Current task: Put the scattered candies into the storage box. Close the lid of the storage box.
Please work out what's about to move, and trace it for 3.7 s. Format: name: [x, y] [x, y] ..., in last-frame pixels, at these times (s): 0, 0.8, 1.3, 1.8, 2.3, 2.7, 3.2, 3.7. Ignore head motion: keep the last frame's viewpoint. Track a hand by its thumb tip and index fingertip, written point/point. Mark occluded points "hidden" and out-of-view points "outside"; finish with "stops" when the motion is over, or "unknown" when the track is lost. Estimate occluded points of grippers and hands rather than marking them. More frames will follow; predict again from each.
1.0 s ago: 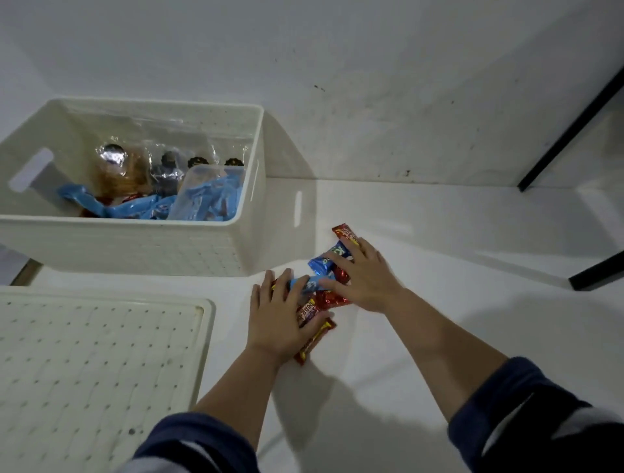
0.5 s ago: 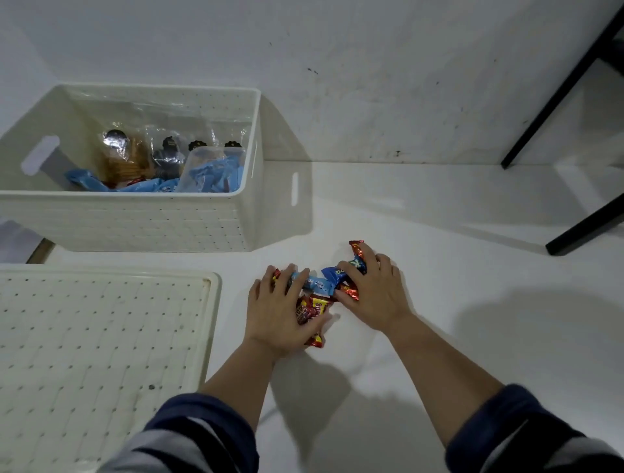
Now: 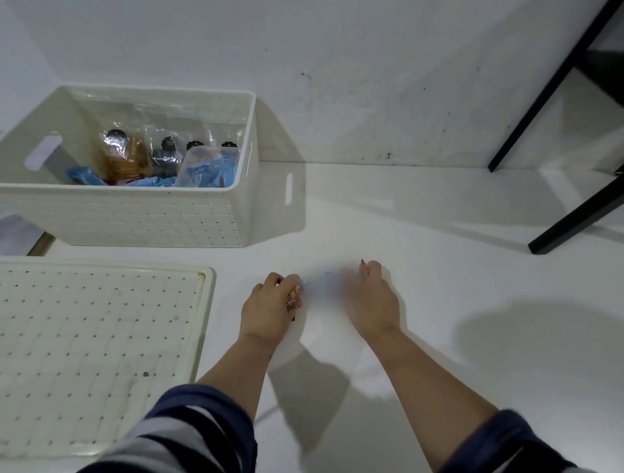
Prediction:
bunch of red, gold and light blue candies: [294, 297] [103, 85] [64, 176] [64, 176] hidden hidden hidden hidden
bunch of dark blue and red candies: [349, 283] [196, 97] [112, 179] hidden hidden hidden hidden hidden
cream perforated box lid: [78, 349] [78, 349] [78, 349] [78, 349] [78, 349] [48, 373] outside [68, 146]
left hand: [291, 303]/[297, 275] [118, 98]/[110, 73] [76, 141]/[54, 110] outside/[1, 173] outside outside outside outside
right hand: [344, 290]/[345, 276] [192, 100]/[194, 79] [88, 137]/[110, 113] [71, 194]/[88, 184] [131, 370]/[174, 335] [110, 399]/[182, 355] [36, 344]/[137, 286] [143, 155]/[213, 131]

